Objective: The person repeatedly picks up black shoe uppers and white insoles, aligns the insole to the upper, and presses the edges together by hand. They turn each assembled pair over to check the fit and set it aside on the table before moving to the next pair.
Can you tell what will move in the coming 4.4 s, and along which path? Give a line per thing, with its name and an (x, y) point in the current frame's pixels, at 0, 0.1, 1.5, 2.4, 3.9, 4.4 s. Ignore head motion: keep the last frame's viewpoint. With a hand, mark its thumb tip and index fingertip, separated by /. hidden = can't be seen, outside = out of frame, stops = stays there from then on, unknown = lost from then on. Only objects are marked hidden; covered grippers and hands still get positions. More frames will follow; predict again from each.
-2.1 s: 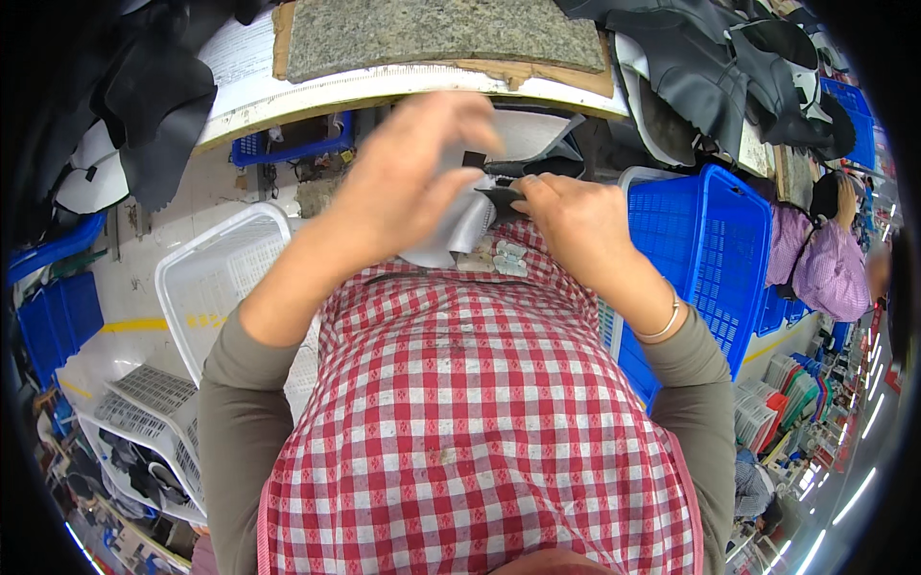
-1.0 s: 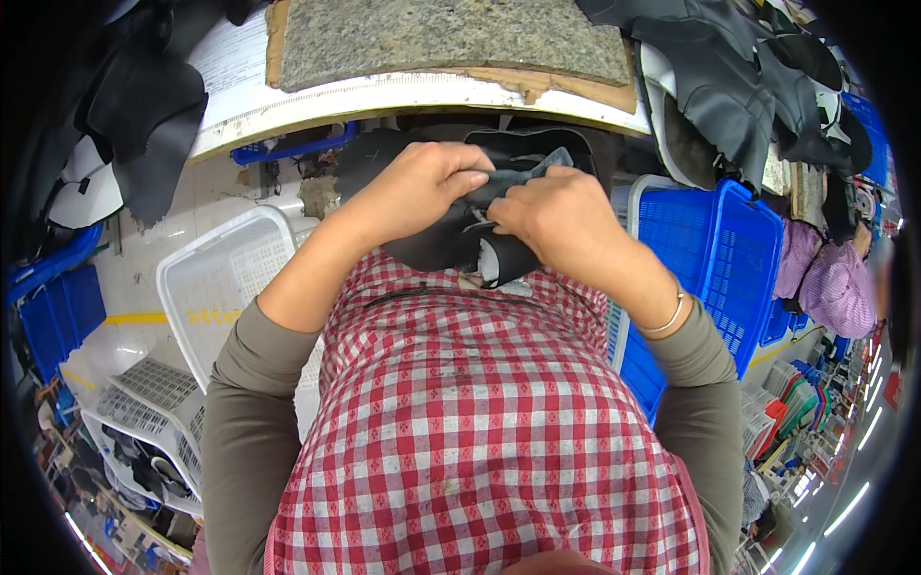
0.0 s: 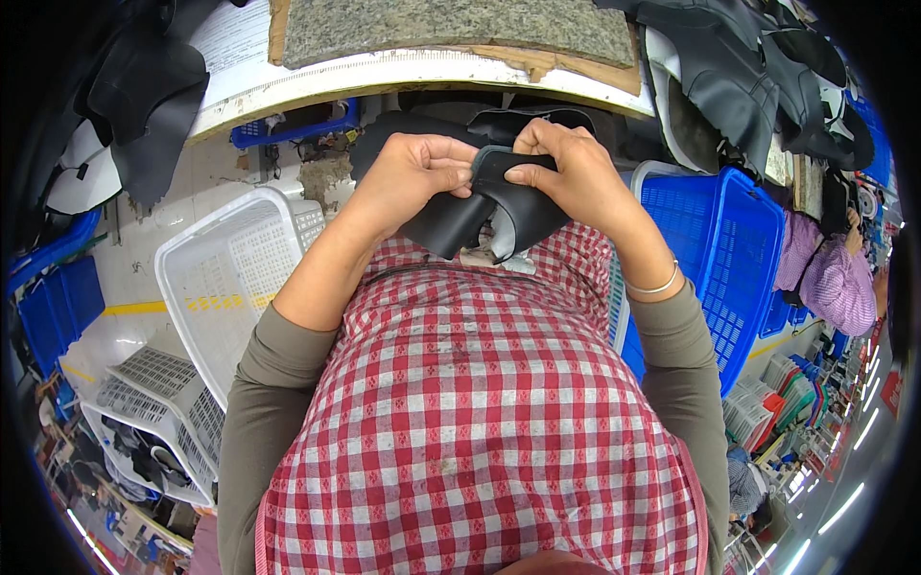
black shoe upper with light lining: (475, 194) (476, 192) (476, 201) (500, 196) (490, 178) outside
left hand: (471, 173)/(483, 161) (473, 172)/(485, 160) (492, 206)/(488, 193) (498, 211)/(519, 167) (472, 182)/(463, 171) outside
right hand: (509, 175)/(526, 154) (508, 174)/(526, 153) (521, 194)/(533, 153) (537, 192)/(567, 166) (565, 209)/(577, 179) outside

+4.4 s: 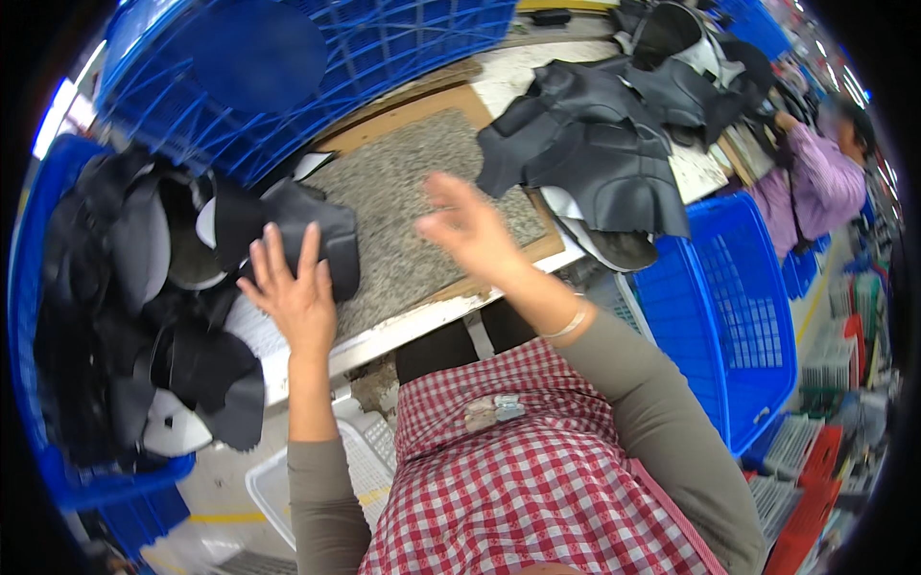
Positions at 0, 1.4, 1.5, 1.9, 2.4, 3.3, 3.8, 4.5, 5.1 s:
black shoe upper with light lining: (612, 184) (534, 190) (527, 195) (491, 249) (451, 272) (454, 236) (450, 262) (460, 263) (463, 251)
left hand: (323, 258)/(313, 221) (496, 302)/(483, 277) (502, 292)/(496, 266) (463, 299)/(467, 283) (390, 399)/(392, 372) (489, 247)/(497, 215) (333, 216)/(348, 224) (374, 247)/(401, 242) (452, 267)/(422, 257)
right hand: (429, 221)/(437, 179) (591, 176)/(579, 171) (593, 182)/(580, 177) (548, 234)/(537, 216) (532, 231)/(524, 213) (490, 301)/(531, 250) (552, 265)/(557, 243) (490, 250)/(497, 214) (476, 269)/(480, 238)

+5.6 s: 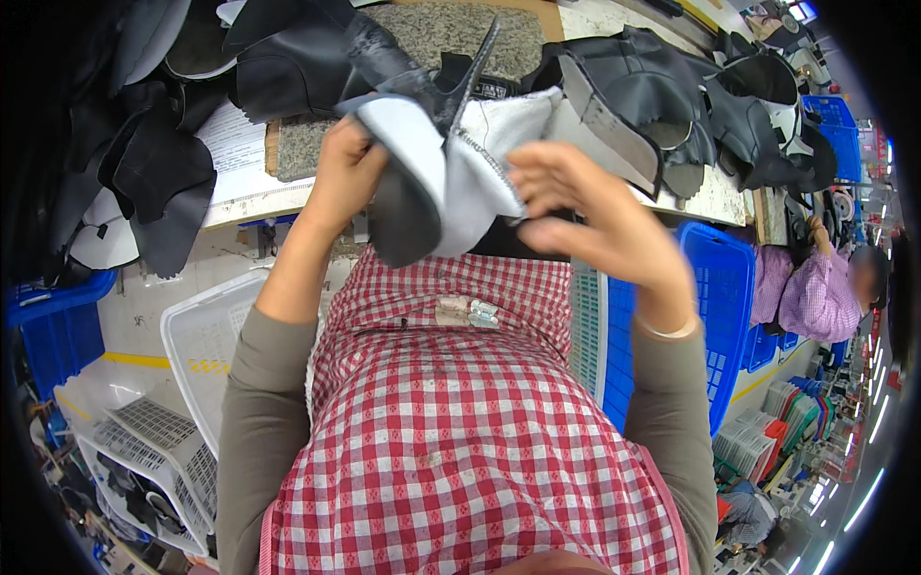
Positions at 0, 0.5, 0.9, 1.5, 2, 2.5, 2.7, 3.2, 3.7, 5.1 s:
black shoe upper with light lining: (468, 151) (424, 168) (422, 259) (443, 275) (419, 265) (414, 275) (427, 294) (481, 280) (469, 245) (461, 266)
left hand: (392, 135)/(404, 123) (358, 170)/(357, 163) (351, 369)/(355, 348) (422, 258)/(419, 246) (328, 356)/(346, 315) (389, 298)/(389, 290) (387, 350)/(408, 339) (449, 341)/(455, 326) (438, 317)/(400, 262) (433, 247)/(429, 233)
right hand: (534, 225)/(526, 168) (497, 131)/(491, 70) (515, 195)/(490, 180) (502, 294)/(491, 276) (478, 266)/(474, 230) (494, 344)/(481, 336) (508, 345)/(508, 351) (528, 332)/(527, 310) (515, 267)/(503, 247) (495, 266)/(485, 243)

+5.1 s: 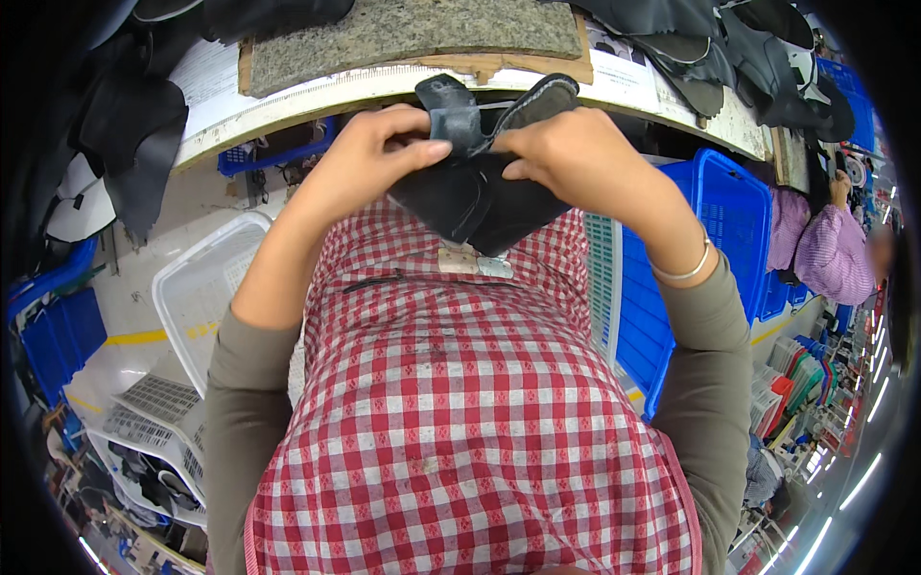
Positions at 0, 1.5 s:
black shoe upper with light lining: (478, 172) (488, 198)
left hand: (445, 149)/(439, 139) (487, 159)/(494, 163)
right hand: (517, 173)/(504, 147) (523, 187)/(528, 164)

